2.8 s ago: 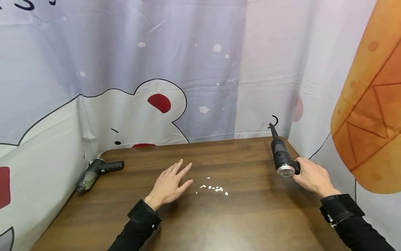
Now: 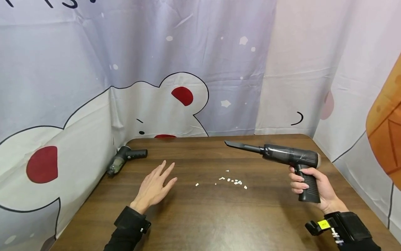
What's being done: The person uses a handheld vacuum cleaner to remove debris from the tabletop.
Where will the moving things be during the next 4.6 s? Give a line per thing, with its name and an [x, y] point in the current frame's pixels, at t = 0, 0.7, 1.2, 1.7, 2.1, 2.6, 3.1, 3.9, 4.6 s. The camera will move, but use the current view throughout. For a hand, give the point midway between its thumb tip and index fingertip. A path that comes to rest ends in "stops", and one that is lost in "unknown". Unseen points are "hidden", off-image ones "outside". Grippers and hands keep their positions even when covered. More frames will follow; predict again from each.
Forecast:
black handheld vacuum with long nozzle: [292, 156] [311, 183] [313, 190] [312, 191] [305, 189] [300, 188] [292, 185] [280, 182] [290, 180]
right hand: [301, 171] [324, 197] [326, 205] [325, 207] [317, 204] [311, 202] [302, 199] [290, 196] [300, 194]

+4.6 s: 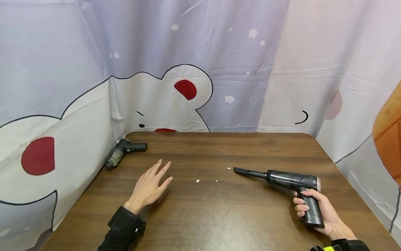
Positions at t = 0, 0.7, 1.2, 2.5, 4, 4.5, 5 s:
black handheld vacuum with long nozzle: [294, 181] [283, 184] [276, 186] [257, 182] [276, 166] [277, 169] [276, 170]
right hand: [304, 195] [294, 199] [287, 200] [267, 196] [288, 180] [288, 184] [287, 184]

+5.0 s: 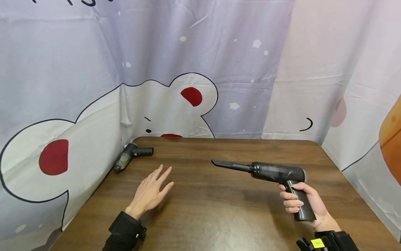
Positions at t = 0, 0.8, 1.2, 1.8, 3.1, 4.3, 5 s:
black handheld vacuum with long nozzle: [279, 174] [280, 175] [282, 176] [283, 172] [282, 167] [277, 172] [297, 175]
right hand: [291, 188] [293, 190] [295, 191] [290, 192] [281, 184] [287, 186] [308, 188]

